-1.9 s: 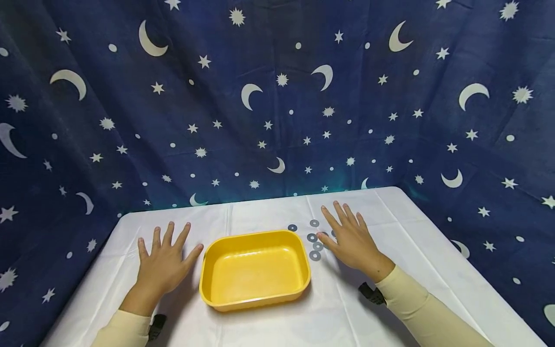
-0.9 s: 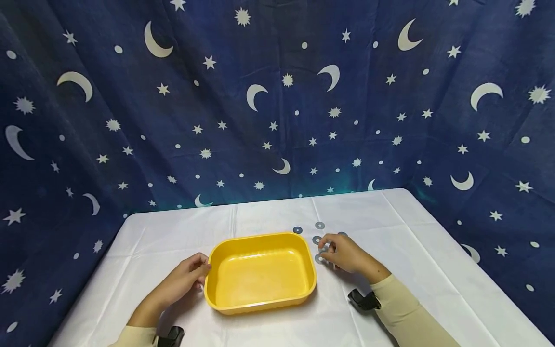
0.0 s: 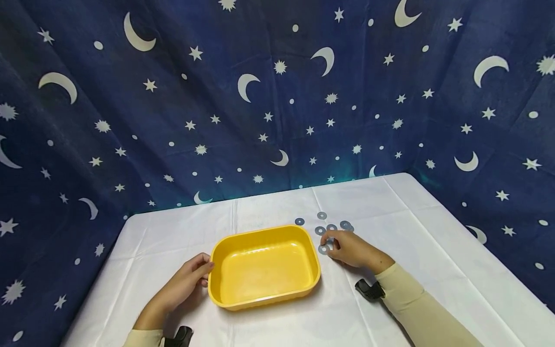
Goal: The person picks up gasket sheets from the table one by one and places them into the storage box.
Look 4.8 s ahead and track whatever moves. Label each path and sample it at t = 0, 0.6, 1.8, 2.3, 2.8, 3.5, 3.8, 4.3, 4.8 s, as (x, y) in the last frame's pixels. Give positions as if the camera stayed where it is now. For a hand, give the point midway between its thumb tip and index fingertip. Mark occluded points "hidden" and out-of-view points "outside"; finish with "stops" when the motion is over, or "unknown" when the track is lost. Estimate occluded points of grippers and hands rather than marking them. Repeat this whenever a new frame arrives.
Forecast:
round metal washer gasket: (323, 249) (322, 250) (325, 252) (321, 241) (293, 248) (271, 260) (273, 266) stops
right hand: (327, 252) (324, 253) (326, 248) (323, 239) (295, 248) (273, 262) (273, 264) stops

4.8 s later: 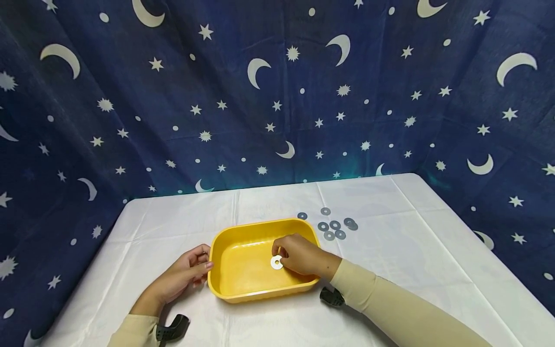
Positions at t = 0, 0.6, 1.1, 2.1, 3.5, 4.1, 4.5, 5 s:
right hand: (279, 260) (277, 258) (279, 244) (323, 217) (333, 236) (331, 238) (334, 241) (332, 242)

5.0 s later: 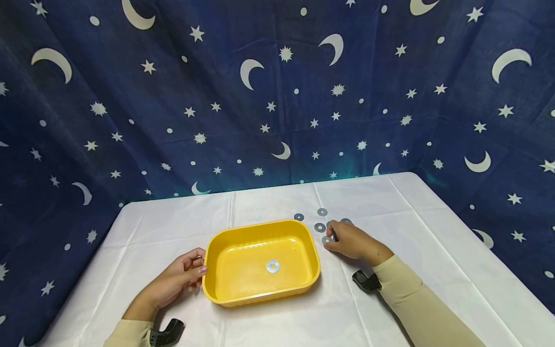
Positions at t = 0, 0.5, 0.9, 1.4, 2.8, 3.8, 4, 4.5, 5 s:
round metal washer gasket: (327, 240) (327, 241) (326, 241) (328, 239) (309, 232) (266, 261) (259, 266) (257, 276) (258, 276)
right hand: (329, 243) (329, 243) (329, 242) (329, 236) (309, 233) (267, 261) (260, 266) (258, 273) (260, 273)

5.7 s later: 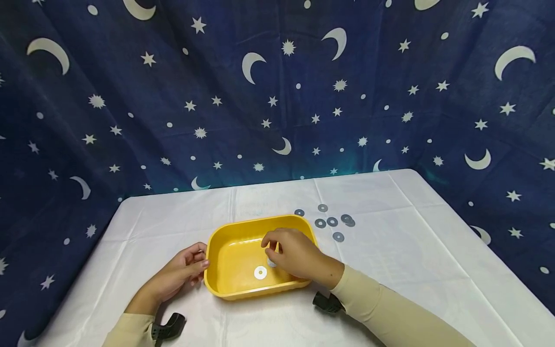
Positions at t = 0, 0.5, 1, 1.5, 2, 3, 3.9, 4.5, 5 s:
round metal washer gasket: (299, 213) (299, 213) (299, 213) (299, 213) (300, 212) (312, 214) (308, 213) (291, 228) (276, 249)
right hand: (267, 251) (304, 213) (308, 211) (301, 213) (301, 216) (314, 212) (313, 212) (295, 227) (280, 248)

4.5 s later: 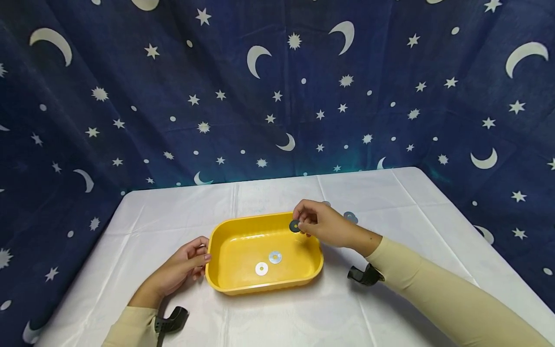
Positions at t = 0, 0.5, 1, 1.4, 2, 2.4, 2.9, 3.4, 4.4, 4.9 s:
round metal washer gasket: (295, 226) (280, 246) (273, 263) (277, 269) stops
right hand: (298, 225) (283, 245) (274, 262) (278, 267) (279, 267) (278, 264) (281, 247) (314, 224) (342, 230) (343, 235)

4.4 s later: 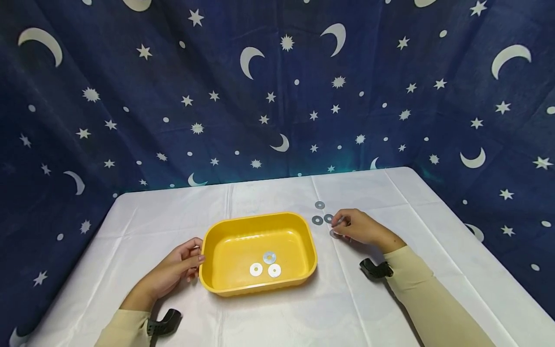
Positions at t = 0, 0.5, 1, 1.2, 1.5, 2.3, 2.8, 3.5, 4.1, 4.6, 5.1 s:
round metal washer gasket: (336, 233) (335, 233) (336, 234) (336, 234) (335, 233) (332, 235) (324, 233) (301, 240) (280, 248) (270, 251) (261, 256)
right hand: (335, 230) (337, 235) (338, 235) (339, 235) (338, 235) (334, 233) (327, 231) (302, 237) (283, 246) (272, 248) (262, 255)

